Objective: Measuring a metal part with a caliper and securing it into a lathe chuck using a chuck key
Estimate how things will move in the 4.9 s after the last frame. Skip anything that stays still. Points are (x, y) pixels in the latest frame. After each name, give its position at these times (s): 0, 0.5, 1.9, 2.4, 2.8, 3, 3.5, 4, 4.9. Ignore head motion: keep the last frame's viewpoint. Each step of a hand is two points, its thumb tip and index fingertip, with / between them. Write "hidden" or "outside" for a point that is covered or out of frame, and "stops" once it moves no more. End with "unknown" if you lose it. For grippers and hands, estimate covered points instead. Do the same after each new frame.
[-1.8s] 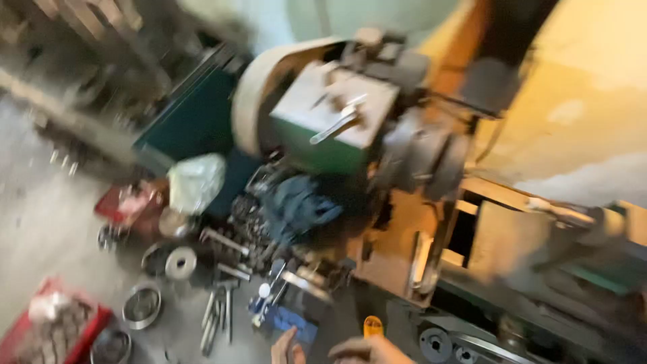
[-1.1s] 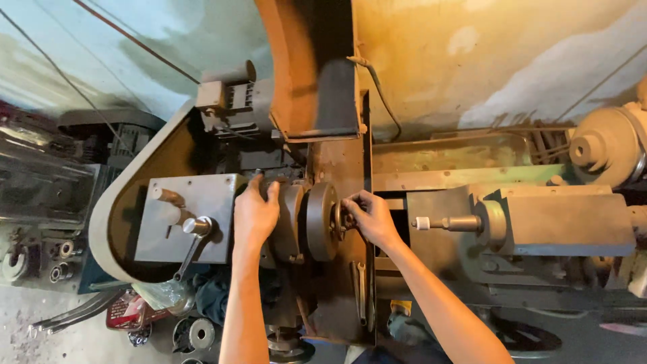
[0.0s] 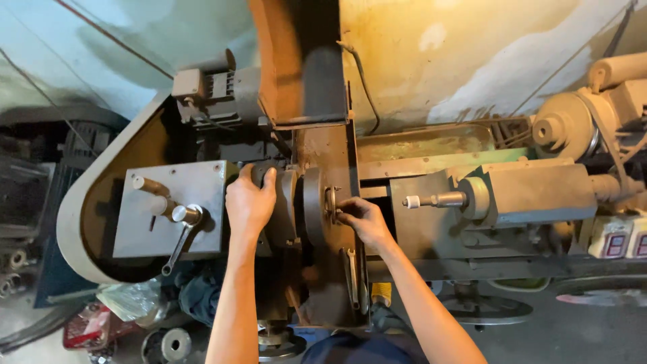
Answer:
dark metal connecting rod: (179, 246) (179, 246) (253, 289) (223, 322) (257, 291) (294, 300) (352, 294) (336, 267) (341, 274)
shiny steel cylindrical pin: (185, 214) (185, 214) (231, 276) (185, 300) (188, 230) (182, 238) stops
left hand: (270, 171)/(253, 169) (266, 181)/(254, 174) (231, 280)/(247, 290) (210, 312)/(217, 341) (249, 297)/(261, 289) (294, 299)/(296, 307) (373, 292)/(375, 301) (342, 267)/(351, 265) (340, 271)/(355, 277)
right hand: (333, 215)/(336, 205) (336, 234)/(339, 178) (237, 283)/(224, 269) (190, 310)/(175, 298) (190, 252)/(194, 211) (235, 275)/(216, 263) (347, 238)/(349, 238) (374, 250)/(365, 220) (379, 238)/(365, 236)

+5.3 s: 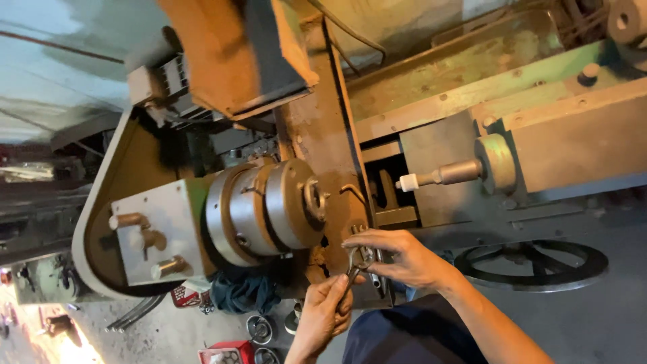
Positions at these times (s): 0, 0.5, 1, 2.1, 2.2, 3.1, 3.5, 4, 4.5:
dark metal connecting rod: (353, 271) (266, 257) (309, 203) (312, 202) (311, 201) (334, 197) hidden hidden hidden
left hand: (346, 277)/(364, 282) (278, 251)/(268, 237) (302, 212)/(301, 204) (307, 213)/(304, 200) (308, 213)/(304, 201) (319, 187)/(313, 167) (331, 169)/(327, 169) (331, 167)/(326, 163) (332, 173)/(328, 167)
right hand: (364, 268)/(344, 241) (339, 246)/(327, 207) (330, 235)/(331, 181) (327, 226)/(320, 172) (325, 226)/(319, 172) (324, 235)/(320, 177) (325, 233)/(322, 193) (326, 218)/(324, 183) (325, 218)/(323, 190)

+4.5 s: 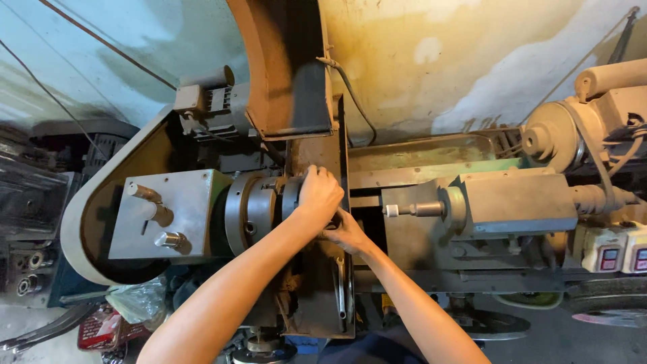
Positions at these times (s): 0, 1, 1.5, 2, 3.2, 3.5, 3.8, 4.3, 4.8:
dark metal connecting rod: hidden (306, 205) (313, 206) (309, 210) (315, 207) (308, 210) (288, 220) stops
left hand: (333, 192)/(329, 189) (333, 220)/(328, 212) (337, 223)/(333, 212) (340, 219)/(334, 207) (339, 219)/(333, 206) (335, 221)/(332, 210) (353, 253)/(362, 228) (302, 301)/(307, 292) (324, 289)/(331, 295)
right hand: (316, 233)/(318, 210) (316, 242)/(317, 217) (314, 240)/(316, 213) (315, 238)/(316, 212) (329, 217)/(331, 223) (337, 220)/(336, 235) (334, 255)/(335, 252) (341, 260)/(344, 251) (378, 284)/(373, 277)

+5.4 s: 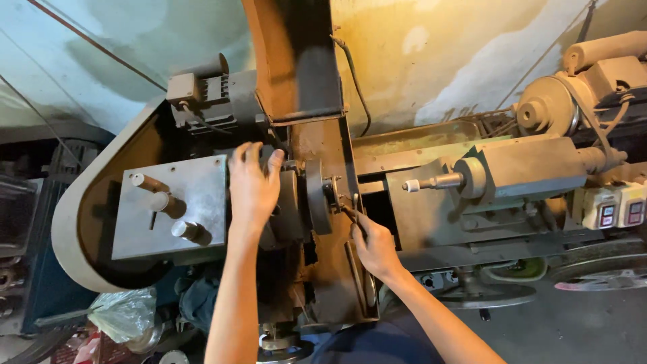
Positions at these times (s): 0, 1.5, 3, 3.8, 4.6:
round lathe chuck with faceplate: (292, 202) (289, 197) (293, 198) (289, 198) (260, 205)
small steel combination wrench: (352, 215) (354, 213) (346, 213) (343, 268) (365, 277)
left hand: (277, 149)/(261, 147) (274, 222)/(244, 211) (268, 177)/(249, 171) (266, 165)/(244, 154) (281, 256)/(264, 249)
right hand: (356, 226)/(350, 221) (356, 222)/(353, 208) (348, 233)/(345, 212) (355, 277)/(354, 263) (367, 272)/(371, 263)

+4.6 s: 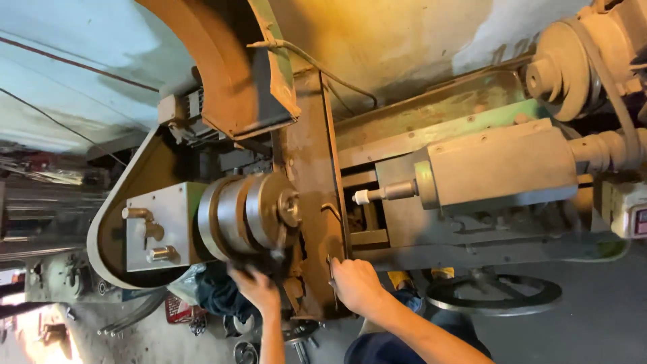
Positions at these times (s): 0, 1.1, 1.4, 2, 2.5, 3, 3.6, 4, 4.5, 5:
round lathe chuck with faceplate: (246, 214) (251, 214) (253, 214) (252, 210) (256, 215) (259, 216) (256, 216) stops
straight round metal bar: hidden (263, 139) (265, 137) (296, 118) (346, 144) (356, 159) (297, 141) (269, 138) (310, 107) (366, 197)
left hand: (249, 268)/(237, 260) (226, 178)/(220, 186) (225, 177)/(221, 186) (215, 210)/(203, 208) (242, 277)/(231, 270) (225, 189)/(215, 194) (222, 187)/(215, 186) (226, 180)/(218, 188) (214, 215)/(205, 212) (211, 255)/(187, 252)
right hand: (333, 281)/(339, 271) (264, 148)/(283, 158) (271, 143)/(282, 149) (302, 124)/(303, 135) (336, 147)/(341, 153) (342, 161)/(344, 171) (295, 147)/(302, 159) (266, 152)/(281, 164) (306, 119)/(306, 131) (349, 209)/(347, 213)

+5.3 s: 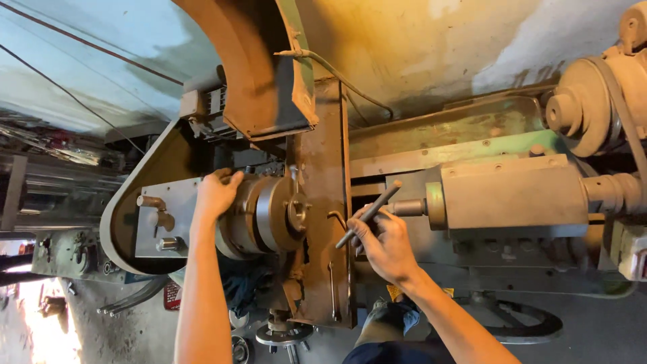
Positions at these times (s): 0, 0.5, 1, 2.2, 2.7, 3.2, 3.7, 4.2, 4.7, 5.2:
round lathe chuck with faceplate: (258, 215) (260, 213) (262, 210) (260, 206) (257, 208) (270, 205) (257, 212) (266, 209) (271, 207) (257, 211)
straight round metal bar: (368, 214) (307, 144) (295, 142) (374, 248) (373, 257) (371, 262) (302, 139) (288, 141) (306, 130) (322, 121)
left hand: (242, 175)/(230, 174) (241, 175)/(233, 179) (240, 172)/(234, 181) (235, 161)/(231, 157) (236, 243)/(217, 248) (228, 195)/(218, 182) (246, 172)/(236, 180) (245, 170)/(238, 177) (242, 175)/(231, 178) (275, 276)/(258, 271)
right hand: (352, 218)/(352, 227) (295, 146)/(307, 159) (286, 148)/(299, 158) (361, 256)/(362, 256) (362, 263)/(363, 266) (361, 267)/(362, 270) (292, 144)/(306, 158) (281, 153)/(293, 161) (295, 127)/(302, 138) (312, 124)/(314, 132)

